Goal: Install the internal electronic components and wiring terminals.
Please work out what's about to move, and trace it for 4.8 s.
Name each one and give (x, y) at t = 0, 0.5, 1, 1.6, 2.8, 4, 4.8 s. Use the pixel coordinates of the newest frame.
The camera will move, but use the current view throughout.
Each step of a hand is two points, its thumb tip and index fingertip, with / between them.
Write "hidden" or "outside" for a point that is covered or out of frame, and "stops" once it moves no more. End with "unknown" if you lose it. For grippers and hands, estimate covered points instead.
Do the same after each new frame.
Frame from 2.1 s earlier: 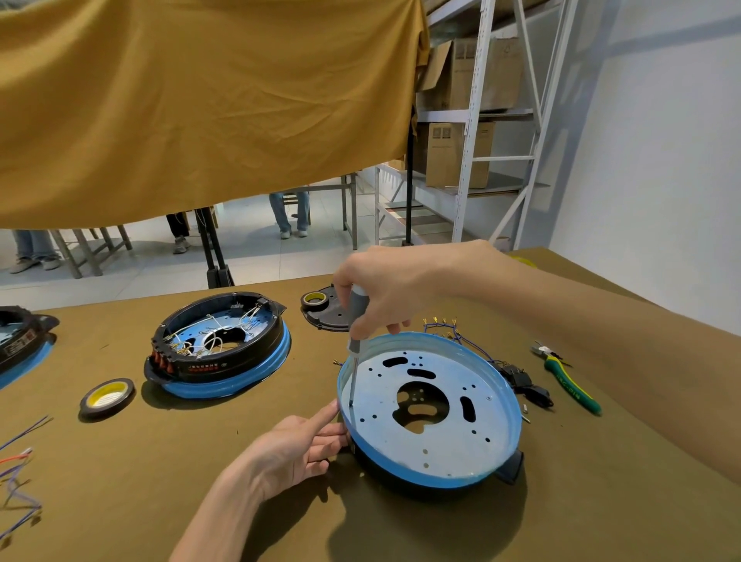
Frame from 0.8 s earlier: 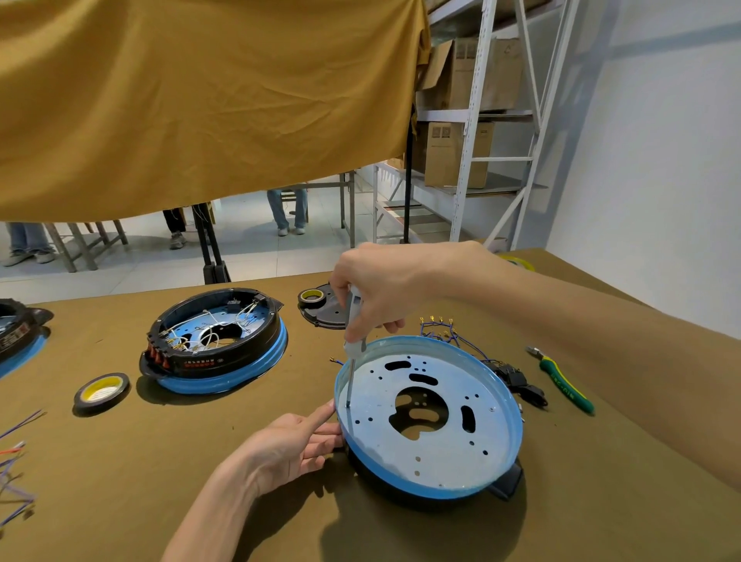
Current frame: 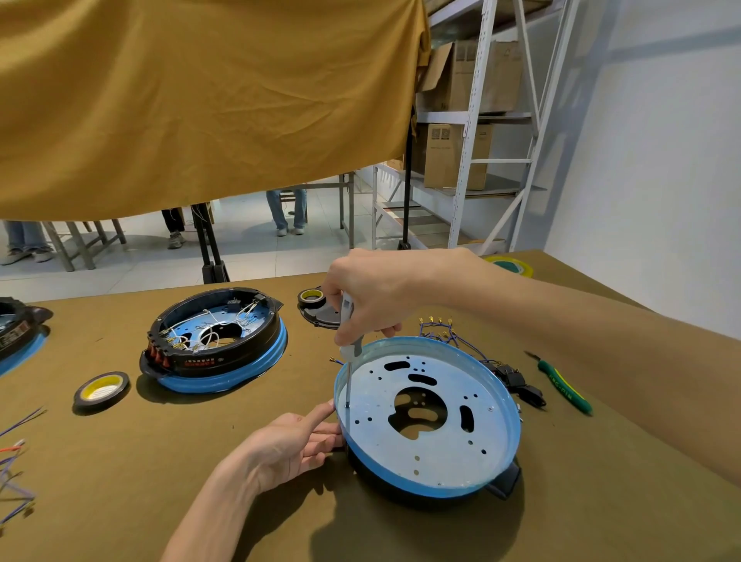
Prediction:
round blue and black appliance housing: (427, 418) (427, 419) (426, 414) (381, 379) (403, 405) (399, 414) (381, 409)
gray and white screwdriver: (348, 342) (347, 344) (386, 325) (526, 415) (522, 436) stops
left hand: (338, 400)/(346, 434) (338, 400)/(345, 435) (338, 379)/(350, 424) (309, 352)/(308, 346) (449, 466)/(436, 435) (441, 462)/(427, 432) (438, 432)/(427, 417)
right hand: (337, 332)/(354, 313) (335, 333)/(354, 315) (383, 308)/(399, 293) (494, 417)/(514, 416) (506, 385)/(502, 382) (464, 381)/(452, 363) (443, 397)/(439, 374)

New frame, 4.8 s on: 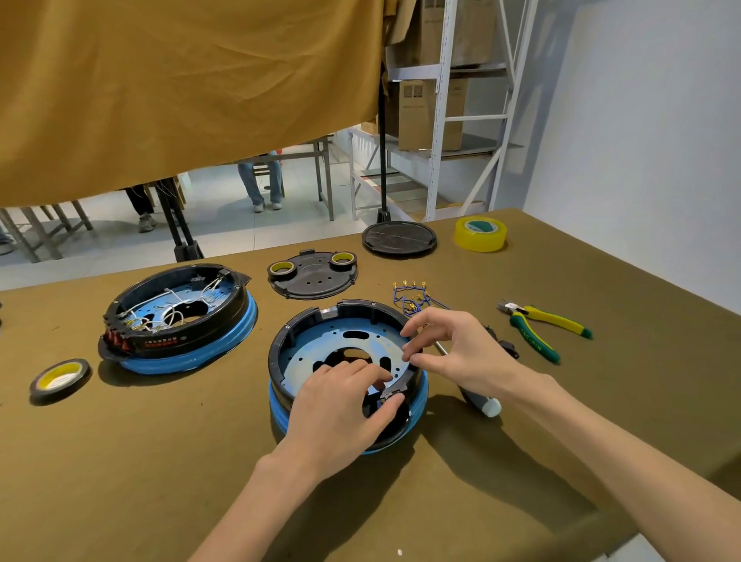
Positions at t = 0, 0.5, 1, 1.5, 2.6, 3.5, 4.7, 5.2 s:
round blue and black appliance housing: (346, 373) (348, 372) (348, 371) (348, 370) (345, 367) (358, 326) (385, 414) (399, 368)
small metal screw: hidden hidden hidden hidden hidden hidden (372, 350) (349, 358)
left hand: (404, 391)/(394, 377) (402, 390)/(390, 386) (407, 390)/(397, 376) (422, 390)/(419, 362) (411, 392)/(407, 374) (390, 304)/(359, 259) (311, 342)/(322, 380) (329, 363)/(332, 409)
right hand: (410, 356)/(405, 334) (413, 360)/(407, 341) (422, 356)/(410, 343) (416, 345)/(420, 333) (470, 344)/(470, 342) (403, 261)/(402, 277) (357, 329)/(368, 332) (344, 346)/(353, 346)

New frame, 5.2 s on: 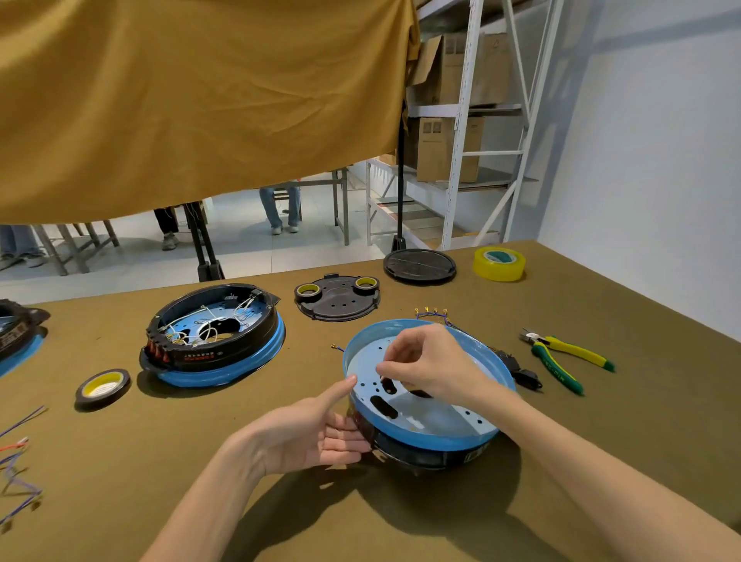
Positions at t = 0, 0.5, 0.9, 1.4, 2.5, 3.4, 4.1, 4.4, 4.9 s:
small metal screw: (381, 379) (363, 394) (367, 393) hidden hidden hidden hidden hidden hidden
right hand: (377, 367)/(385, 367) (371, 385)/(367, 390) (364, 387)/(361, 392) (363, 398)/(362, 400) (363, 399)/(360, 395) (355, 397)/(364, 400) (359, 399)/(361, 401) (357, 399)/(365, 401) (353, 397)/(368, 401)

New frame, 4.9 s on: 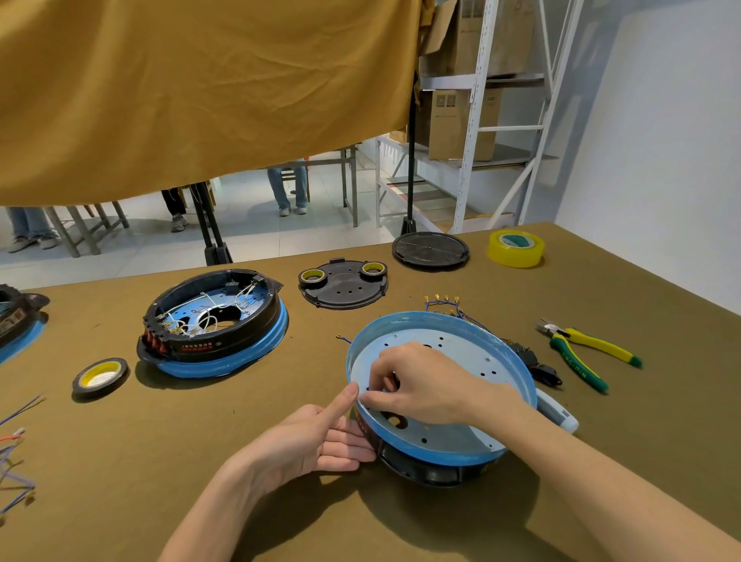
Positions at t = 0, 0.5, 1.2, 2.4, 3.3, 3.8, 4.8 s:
round blue and black appliance housing: (440, 396) (432, 379) (405, 376) (424, 381) (433, 392) stops
gray and white screwdriver: (545, 403) (536, 382) (524, 355) (404, 317) (352, 323) (370, 336) (367, 347)
left hand: (363, 389)/(365, 434) (368, 384)/(358, 402) (333, 369)/(333, 388) (355, 380)/(356, 394) (360, 397)/(357, 416) (363, 395)/(364, 429) (363, 396)/(362, 428)
right hand: (356, 396)/(373, 400) (494, 328)/(495, 320) (519, 359)/(527, 362) (400, 294)/(425, 275) (320, 295)/(342, 267) (347, 296)/(351, 276) (344, 307)/(350, 275)

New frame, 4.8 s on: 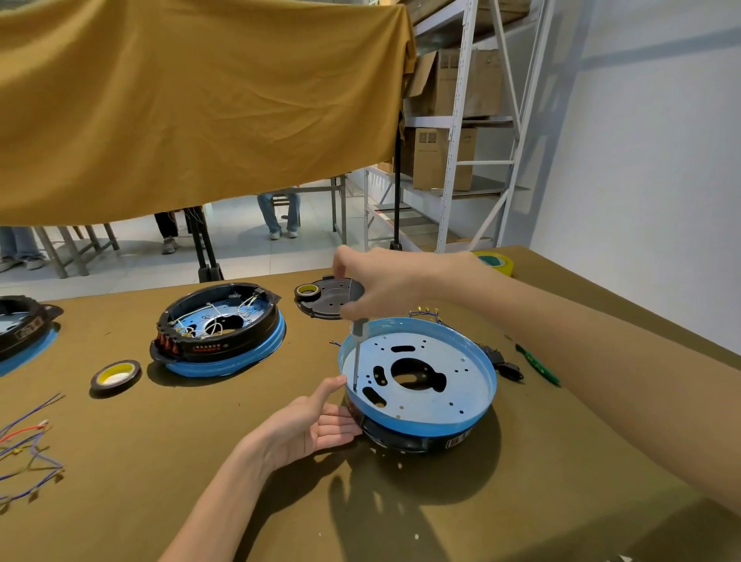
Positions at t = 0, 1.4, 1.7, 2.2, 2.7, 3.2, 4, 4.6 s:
right hand: (340, 304)/(345, 279) (344, 309)/(340, 278) (349, 306)/(349, 277) (355, 310)/(348, 282) (340, 309)/(348, 287) (351, 315)/(355, 302) (353, 322)/(353, 305) (354, 320)/(357, 303)

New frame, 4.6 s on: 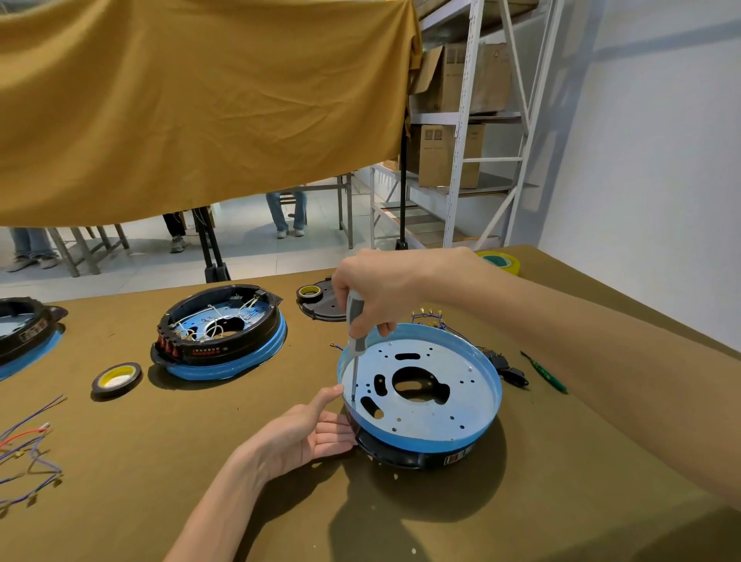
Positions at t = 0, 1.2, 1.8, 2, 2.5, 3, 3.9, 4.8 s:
round blue and black appliance housing: (419, 394) (421, 398) (422, 398) (422, 398) (423, 397) (383, 362) (393, 385) (391, 384)
gray and white screwdriver: (355, 338) (352, 337) (349, 338) (347, 338) (355, 337) (490, 340) hidden hidden
left hand: (349, 388)/(351, 424) (351, 390)/(350, 425) (351, 391)/(352, 426) (352, 391)/(351, 426) (351, 384)/(350, 420) (325, 341)/(328, 350) (418, 453)/(416, 401) (413, 419)/(399, 418)
right hand: (351, 327)/(354, 309) (345, 328)/(347, 314) (337, 327)/(348, 315) (336, 326)/(348, 315) (343, 327)/(358, 314) (486, 344)/(501, 346) (439, 367)/(449, 345) (419, 426)/(422, 417)

